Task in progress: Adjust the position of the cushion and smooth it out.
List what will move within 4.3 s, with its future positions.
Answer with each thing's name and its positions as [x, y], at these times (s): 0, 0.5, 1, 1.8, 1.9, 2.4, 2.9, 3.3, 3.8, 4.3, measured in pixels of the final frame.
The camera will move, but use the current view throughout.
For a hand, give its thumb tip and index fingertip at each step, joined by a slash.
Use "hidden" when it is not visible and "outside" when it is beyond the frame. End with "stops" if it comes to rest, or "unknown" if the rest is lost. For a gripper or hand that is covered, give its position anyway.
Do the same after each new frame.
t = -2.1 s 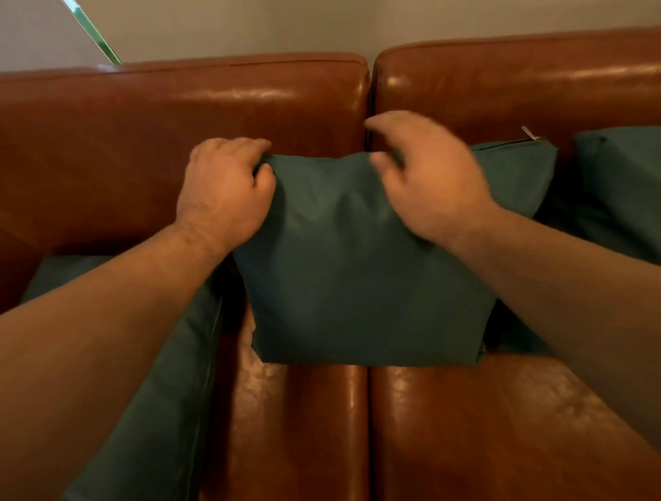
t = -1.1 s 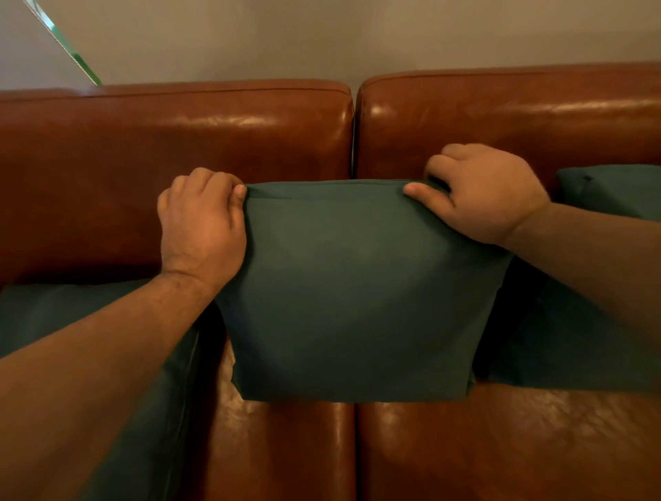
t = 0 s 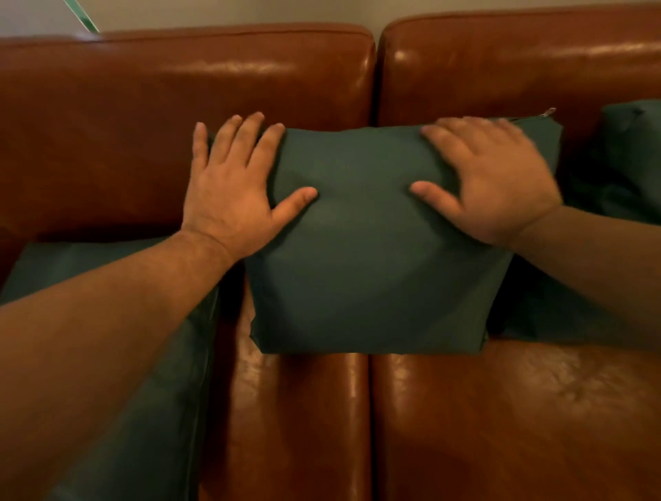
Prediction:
dark teal cushion: [374, 238] [380, 241] [371, 223] stops
dark teal cushion: [134, 382] [134, 382] [134, 382] [115, 365] [108, 361] [30, 220] outside outside outside outside
left hand: [309, 185]/[272, 128] [210, 150]/[207, 133] [86, 321]/[62, 299] outside/[18, 323] outside/[7, 324] outside/[37, 301] outside outside outside outside
right hand: [416, 177]/[433, 127] [460, 173]/[466, 137] [202, 295]/[196, 266] [105, 332]/[182, 303] [102, 324]/[157, 302] outside outside outside/[26, 111] [44, 89]/[90, 96] outside

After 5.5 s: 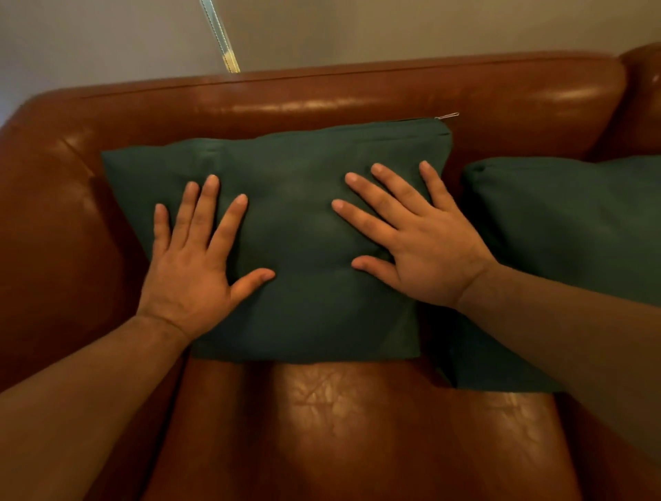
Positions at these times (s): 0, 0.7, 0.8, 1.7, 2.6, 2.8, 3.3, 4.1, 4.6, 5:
dark teal cushion: [299, 243] [253, 250] stops
left hand: [269, 269]/[237, 196] [408, 305]/[395, 261] [425, 327]/[421, 284] outside outside outside outside outside outside outside
right hand: [356, 254]/[345, 194] [563, 297]/[558, 258] [596, 324]/[591, 281] outside outside outside outside outside outside outside

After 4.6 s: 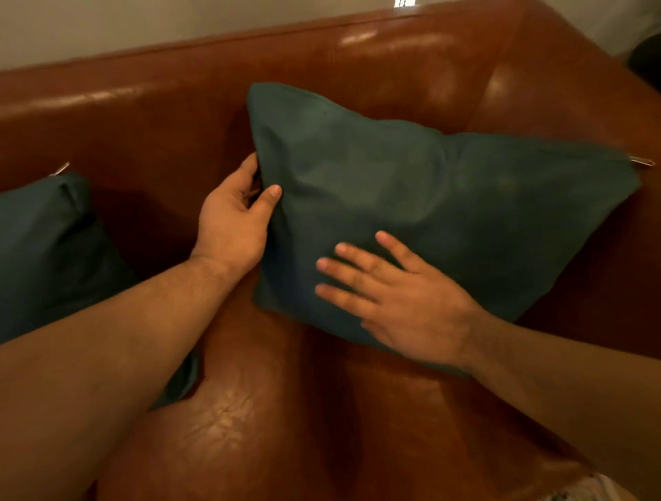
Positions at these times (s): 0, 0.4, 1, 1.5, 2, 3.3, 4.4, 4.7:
dark teal cushion: [57, 263] [57, 263] [57, 263] [57, 263] outside [141, 243] [216, 259] [216, 259]
left hand: [274, 190]/[267, 152] [274, 191]/[266, 151] outside/[3, 300] outside outside outside outside outside
right hand: [366, 310]/[327, 275] [370, 313]/[335, 266] [205, 324]/[216, 275] outside outside/[50, 214] outside outside outside

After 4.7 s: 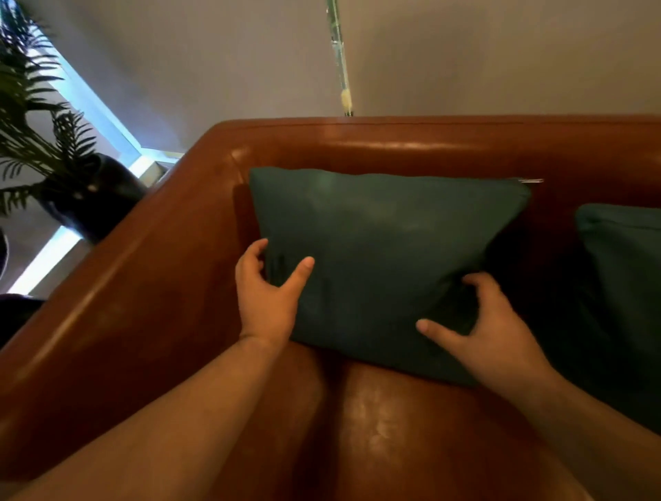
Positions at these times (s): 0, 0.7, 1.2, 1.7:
dark teal cushion: [377, 267] [373, 262] [286, 265] [289, 265]
left hand: [309, 262]/[270, 243] [287, 263]/[269, 220] [193, 295]/[160, 266] [207, 295]/[137, 273]
right hand: [417, 325]/[459, 275] [406, 279]/[454, 241] [336, 233]/[357, 204] [340, 230]/[369, 209]

